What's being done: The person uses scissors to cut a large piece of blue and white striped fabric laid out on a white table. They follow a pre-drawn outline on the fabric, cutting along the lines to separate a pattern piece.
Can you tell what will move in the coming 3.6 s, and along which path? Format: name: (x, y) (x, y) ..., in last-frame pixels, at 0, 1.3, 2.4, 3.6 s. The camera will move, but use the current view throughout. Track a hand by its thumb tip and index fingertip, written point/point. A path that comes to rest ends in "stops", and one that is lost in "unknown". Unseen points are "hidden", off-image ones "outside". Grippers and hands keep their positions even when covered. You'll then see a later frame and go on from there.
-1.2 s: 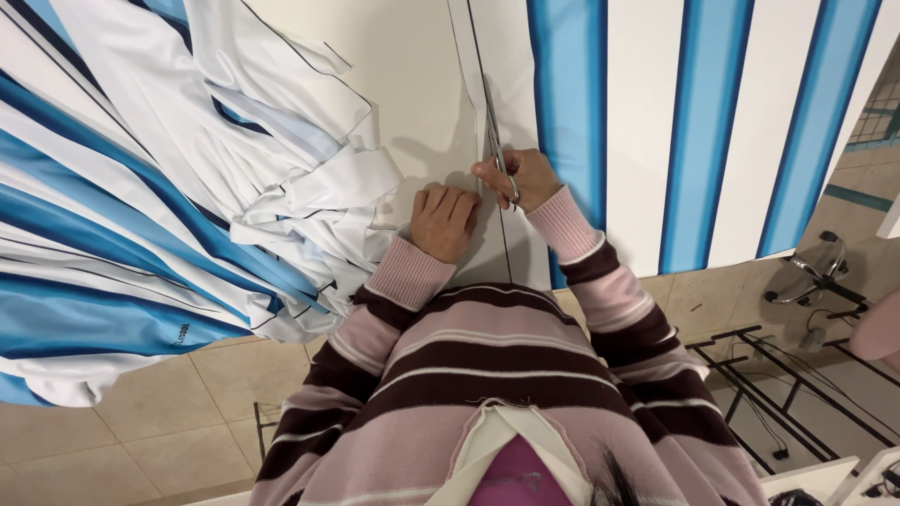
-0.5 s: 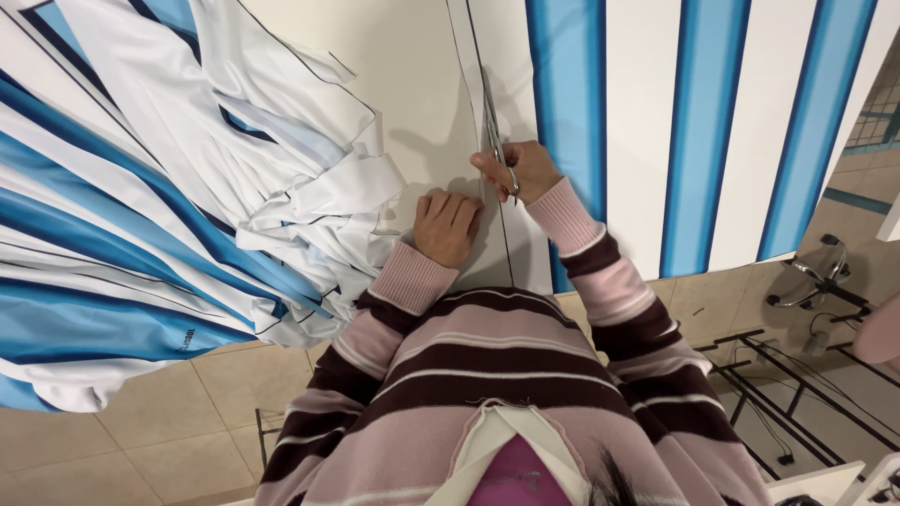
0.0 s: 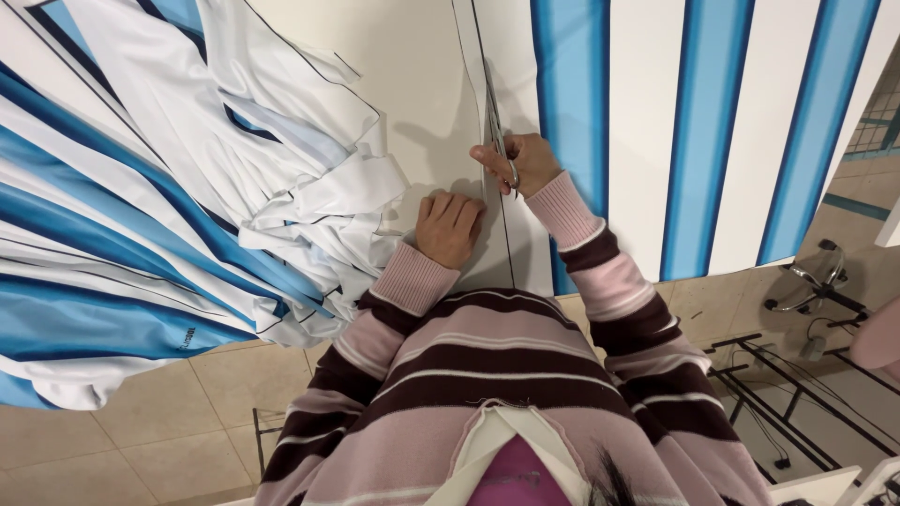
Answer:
metal scissors: (498, 134) (499, 113) (500, 81) (497, 56)
right hand: (472, 150)/(494, 171) (472, 125)/(496, 150) (470, 95)/(499, 124) (464, 63)/(492, 96)

